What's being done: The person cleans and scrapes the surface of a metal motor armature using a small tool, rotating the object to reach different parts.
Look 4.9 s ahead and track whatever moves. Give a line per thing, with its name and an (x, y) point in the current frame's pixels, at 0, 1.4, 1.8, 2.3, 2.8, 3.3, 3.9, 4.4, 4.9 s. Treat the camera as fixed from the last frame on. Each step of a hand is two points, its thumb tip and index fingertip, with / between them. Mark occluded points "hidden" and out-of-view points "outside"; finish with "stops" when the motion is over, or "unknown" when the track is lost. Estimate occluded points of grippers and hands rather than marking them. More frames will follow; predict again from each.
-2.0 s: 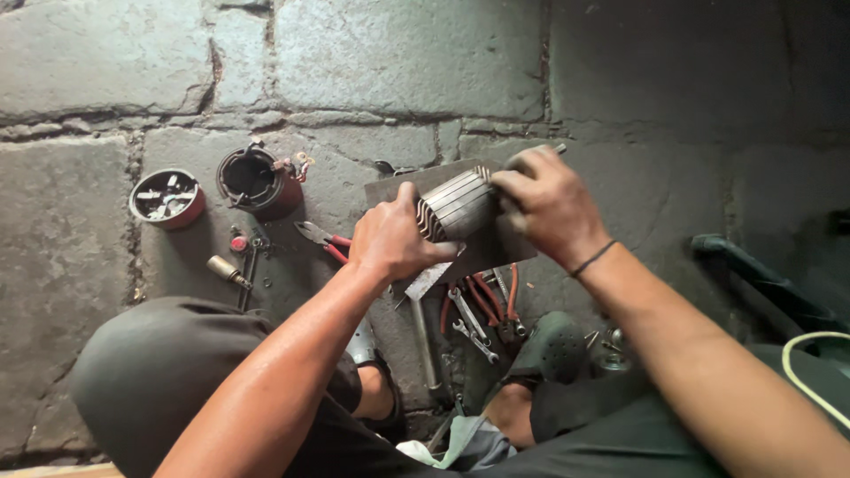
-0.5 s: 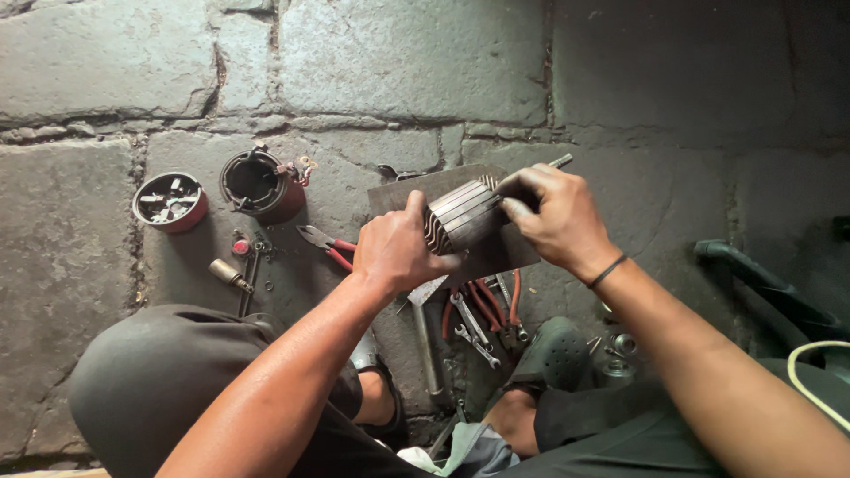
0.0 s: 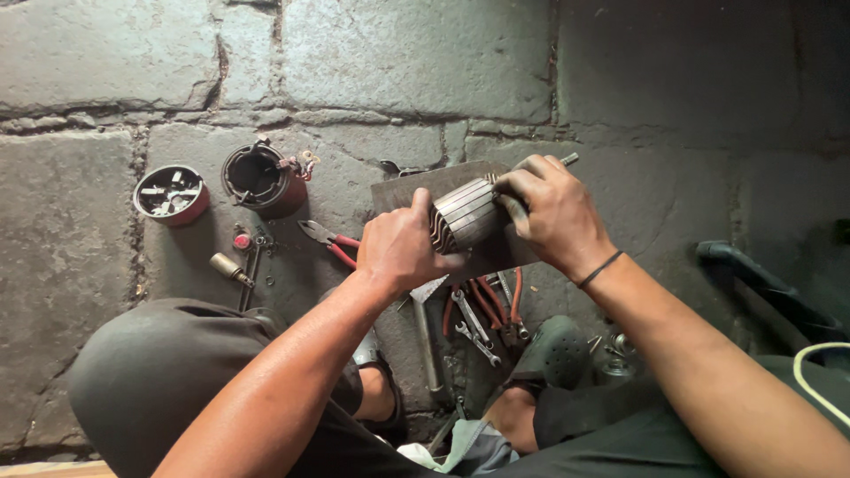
small thin metal scraping tool: (497, 194) hidden hidden hidden hidden hidden (519, 184) stops
right hand: (502, 199)/(502, 185) (510, 203)/(496, 183) (510, 197)/(498, 180) (499, 218)/(477, 201) (478, 229)/(457, 212) (517, 198)/(506, 182) (526, 187)/(520, 182) (523, 193)/(517, 187) (522, 194)/(512, 192)

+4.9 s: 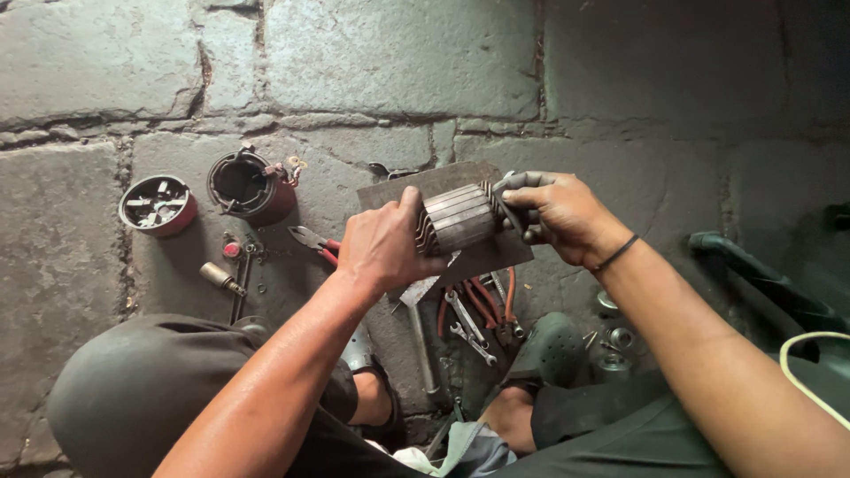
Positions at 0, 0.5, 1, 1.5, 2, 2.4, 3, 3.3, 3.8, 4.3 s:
small thin metal scraping tool: (503, 185) (493, 194) (487, 198) hidden hidden hidden (491, 199) hidden hidden hidden
right hand: (509, 194)/(500, 192) (496, 199)/(496, 189) (494, 204)/(492, 189) (489, 221)/(485, 200) (469, 228)/(464, 213) (501, 213)/(497, 194) (499, 209)/(498, 193) (469, 230)/(465, 211) (455, 237)/(450, 219) (473, 232)/(471, 211)

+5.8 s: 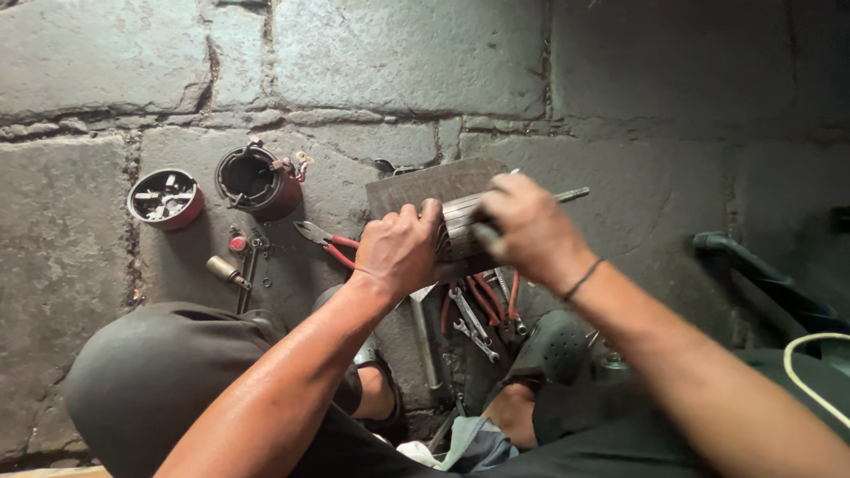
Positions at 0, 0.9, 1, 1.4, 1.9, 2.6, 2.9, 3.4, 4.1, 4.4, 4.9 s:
left hand: (459, 270)/(426, 212) (458, 266)/(426, 214) (457, 261)/(427, 216) (464, 273)/(420, 207) (464, 270)/(431, 218) (460, 260)/(434, 197) (460, 259)/(432, 196) (461, 256)/(425, 203) stops
right hand: (479, 230)/(486, 216) (479, 232)/(489, 219) (456, 238)/(465, 226) (532, 212)/(537, 198) (512, 215)/(516, 200) (506, 211)/(507, 195) (503, 208)/(507, 193) (500, 216)/(500, 198) (497, 211)/(501, 199) (478, 228)/(472, 216) (505, 213)/(497, 196)

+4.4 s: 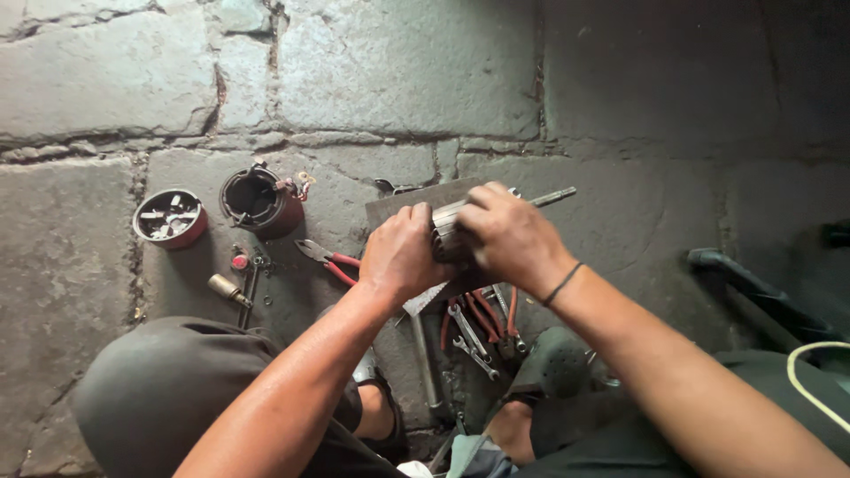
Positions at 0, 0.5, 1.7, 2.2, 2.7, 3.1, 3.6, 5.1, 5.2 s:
small thin metal scraping tool: hidden hidden hidden hidden hidden (497, 175) hidden (494, 209) (496, 210)
right hand: (475, 236)/(469, 225) (500, 222)/(492, 206) (485, 233)/(474, 221) (493, 220)/(489, 209) (499, 218)/(499, 208) (503, 177)/(504, 169) (529, 270)/(498, 200) (504, 224)/(501, 209) (504, 222)/(497, 200)

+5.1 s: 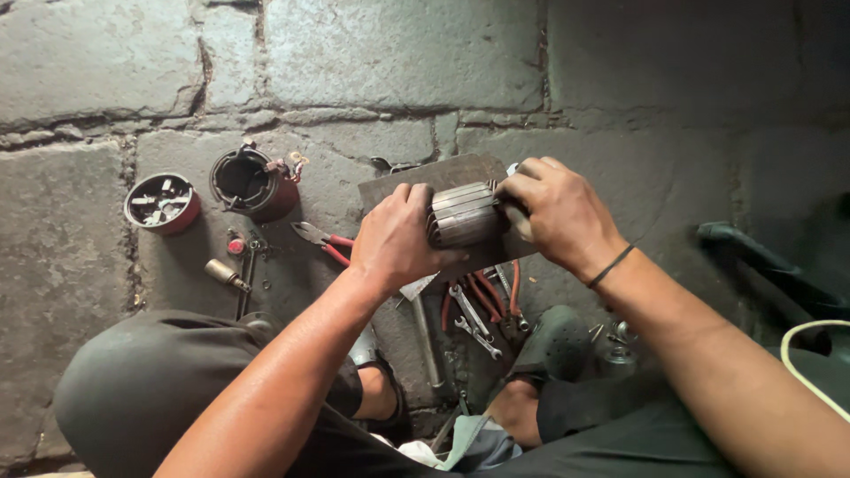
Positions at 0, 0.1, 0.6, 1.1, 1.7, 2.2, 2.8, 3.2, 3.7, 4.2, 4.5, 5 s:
metal motor armature: (464, 215) (463, 216) (457, 214) (455, 216) (461, 217) (462, 217) (450, 218) (460, 220) (451, 219) (448, 223) (459, 218) (462, 218)
left hand: (461, 259)/(425, 200) (461, 260)/(422, 202) (458, 248)/(426, 206) (464, 249)/(425, 208) (463, 258)/(423, 209) (462, 258)/(424, 209) (455, 239)/(428, 210) (462, 260)/(424, 212) (465, 254)/(425, 211) (454, 254)/(421, 213) (458, 260)/(419, 210) (459, 260)/(421, 212)
right hand: (507, 210)/(504, 193) (507, 207)/(499, 184) (474, 225)/(463, 209) (468, 220)/(465, 210) (497, 208)/(494, 196) (502, 206)/(495, 192) (467, 231)/(457, 218) (487, 216)/(485, 203) (467, 226)/(458, 217) (462, 228)/(450, 217) (502, 210)/(498, 194) (502, 212)/(500, 200)

